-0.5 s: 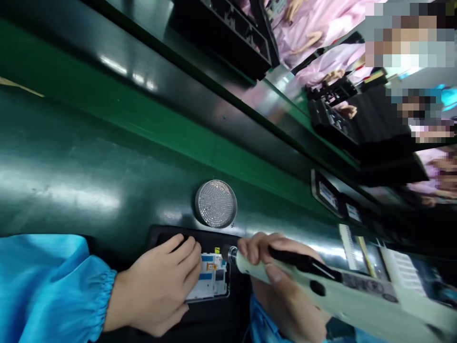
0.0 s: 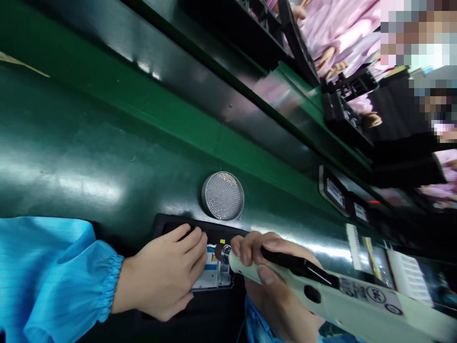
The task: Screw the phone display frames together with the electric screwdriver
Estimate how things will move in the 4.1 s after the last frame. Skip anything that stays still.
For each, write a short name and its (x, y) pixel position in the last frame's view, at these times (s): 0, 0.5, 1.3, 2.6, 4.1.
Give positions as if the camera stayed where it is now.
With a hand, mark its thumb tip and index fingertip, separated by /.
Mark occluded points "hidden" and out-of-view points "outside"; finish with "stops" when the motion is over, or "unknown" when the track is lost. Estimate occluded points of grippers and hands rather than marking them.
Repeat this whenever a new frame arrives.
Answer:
white electric screwdriver: (325, 293) (311, 292) (283, 285) (455, 236) (426, 226)
phone display frame: (204, 268) (205, 268) (207, 269) (233, 335) (232, 325)
left hand: (198, 295)/(206, 251) (198, 295)/(207, 252) (198, 296)/(208, 254) outside/(228, 328) (214, 339)/(236, 325)
right hand: (258, 264)/(270, 247) (250, 263)/(263, 246) (247, 268)/(253, 261) (369, 209)/(399, 217) (355, 205)/(376, 206)

